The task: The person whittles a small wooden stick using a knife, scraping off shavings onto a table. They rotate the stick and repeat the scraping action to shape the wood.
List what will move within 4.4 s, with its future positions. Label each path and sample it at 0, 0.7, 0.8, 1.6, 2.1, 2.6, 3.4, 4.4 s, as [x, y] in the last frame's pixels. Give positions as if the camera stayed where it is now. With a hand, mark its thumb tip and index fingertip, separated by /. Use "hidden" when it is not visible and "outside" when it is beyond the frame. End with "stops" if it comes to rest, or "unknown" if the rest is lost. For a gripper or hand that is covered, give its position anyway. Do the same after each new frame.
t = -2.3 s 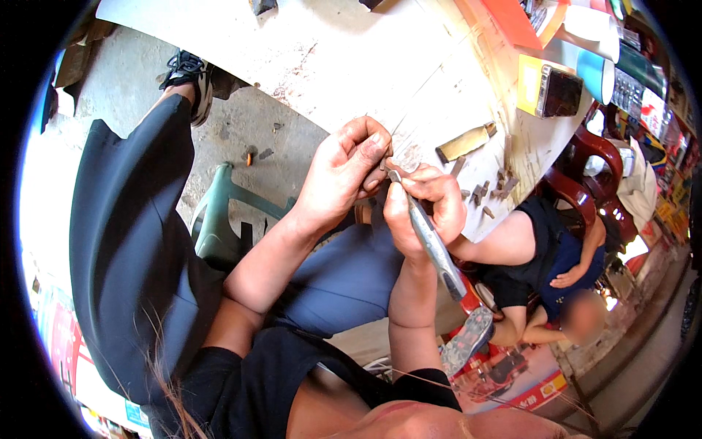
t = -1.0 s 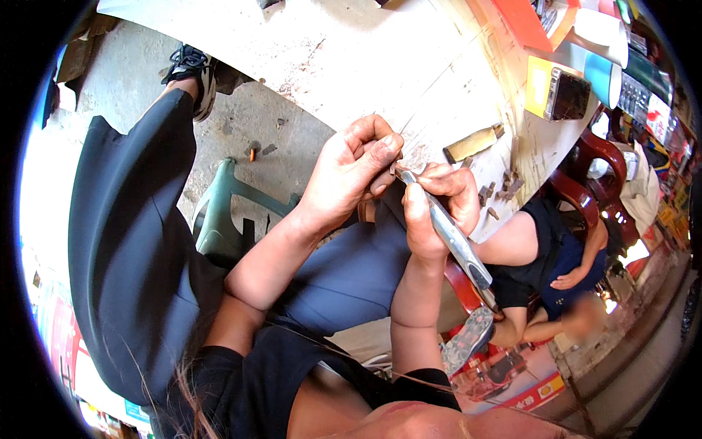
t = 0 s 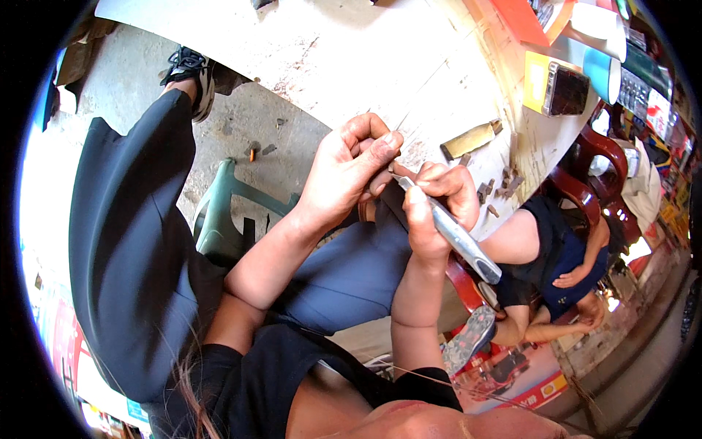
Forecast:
metal utility knife: [450, 227] [447, 230] [447, 230] [439, 238] [438, 238] [438, 237] [456, 229] [516, 226]
left hand: [397, 137]/[387, 152] [399, 142]/[395, 148] [397, 142]/[393, 150] [393, 135]/[391, 154] [393, 133]/[392, 153] [392, 133]/[391, 153] [398, 134]/[392, 155] [383, 136]/[391, 151]
right hand: [408, 187]/[429, 193] [408, 188]/[428, 191] [407, 189]/[426, 191] [400, 190]/[420, 192] [400, 189]/[420, 193] [402, 187]/[422, 192] [418, 189]/[434, 192] [501, 178]/[484, 189]

